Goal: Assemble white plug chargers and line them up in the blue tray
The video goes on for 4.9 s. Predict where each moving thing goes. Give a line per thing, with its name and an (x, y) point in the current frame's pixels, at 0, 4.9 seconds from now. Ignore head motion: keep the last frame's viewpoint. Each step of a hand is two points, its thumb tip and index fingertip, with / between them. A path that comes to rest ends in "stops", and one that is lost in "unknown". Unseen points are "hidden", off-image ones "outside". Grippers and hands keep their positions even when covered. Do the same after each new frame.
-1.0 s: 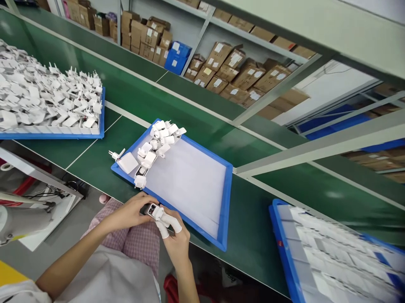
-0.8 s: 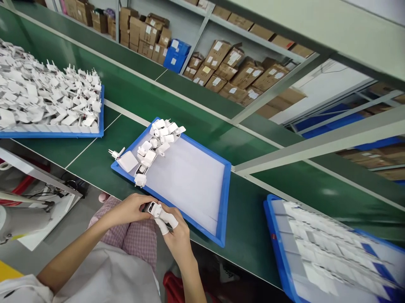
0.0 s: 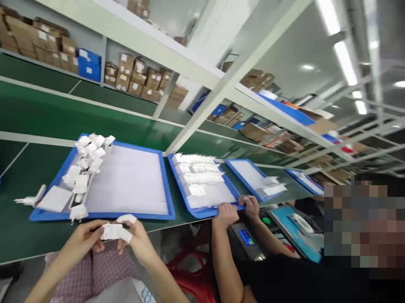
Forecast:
white plug charger: (113, 231) (171, 212)
blue tray with white liner: (114, 181) (130, 202)
left hand: (110, 226)/(114, 225) (55, 221)/(61, 222)
right hand: (115, 228)/(115, 224) (183, 210)/(178, 201)

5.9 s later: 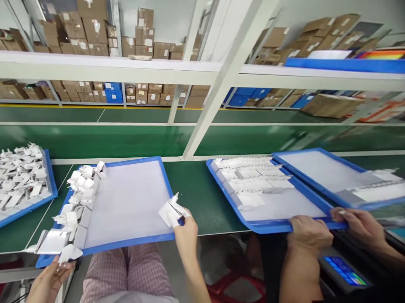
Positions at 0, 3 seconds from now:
blue tray with white liner: (114, 205) (126, 190)
right hand: (171, 210)/(172, 205) (161, 222)/(161, 214)

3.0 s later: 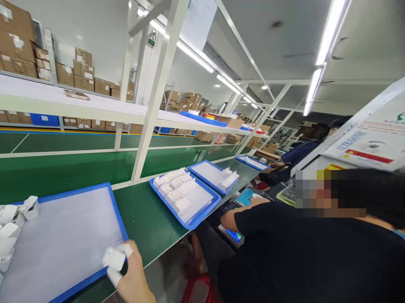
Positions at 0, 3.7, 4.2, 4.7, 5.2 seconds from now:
white plug charger: (115, 258) outside outside outside outside
right hand: (111, 267)/(110, 257) outside outside outside outside

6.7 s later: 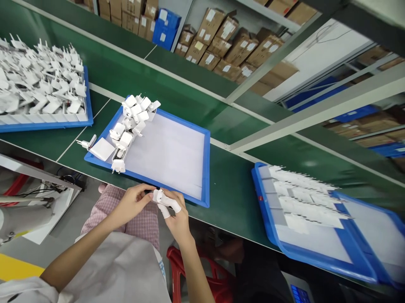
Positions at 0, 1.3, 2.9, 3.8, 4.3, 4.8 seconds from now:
white plug charger: (158, 197) (169, 195) outside hidden hidden hidden
white plug charger: (118, 166) (118, 166) (118, 166) (118, 170) (123, 166) (124, 186)
left hand: (153, 195)/(157, 191) (165, 189)/(163, 190) unknown
right hand: (162, 204)/(159, 194) (169, 194)/(165, 191) (373, 231)/(371, 232) (118, 171)/(125, 151) (122, 164)/(125, 162) (124, 208)/(127, 199)

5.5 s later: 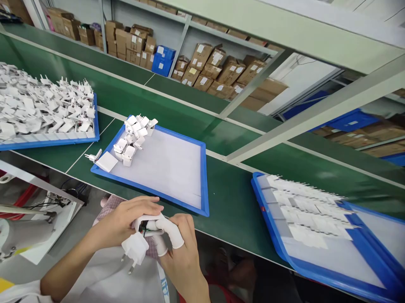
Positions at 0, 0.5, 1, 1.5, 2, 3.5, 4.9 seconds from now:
white plug charger: (140, 236) (141, 240) (143, 239) (143, 232) (160, 218) (154, 228) (151, 206)
left hand: (149, 229)/(164, 216) (146, 233)/(162, 220) (146, 230)/(163, 218) (149, 230)/(162, 215) (153, 214)/(158, 192) (152, 237)/(155, 213) (149, 208)/(156, 201)
right hand: (161, 227)/(155, 222) (157, 230)/(153, 225) (156, 229)/(150, 223) (156, 227)/(155, 220) (149, 228)/(167, 218) (161, 242)/(164, 225) (152, 211)/(154, 196)

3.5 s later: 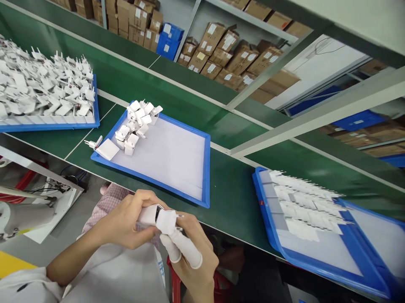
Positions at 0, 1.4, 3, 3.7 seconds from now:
white plug charger: (157, 218) (152, 194) (146, 189) (143, 191)
left hand: (155, 226)/(160, 204) (151, 198)/(159, 191) unknown
right hand: (164, 233)/(169, 216) (154, 200)/(157, 186) (149, 190)/(145, 187) (137, 193)/(141, 183)

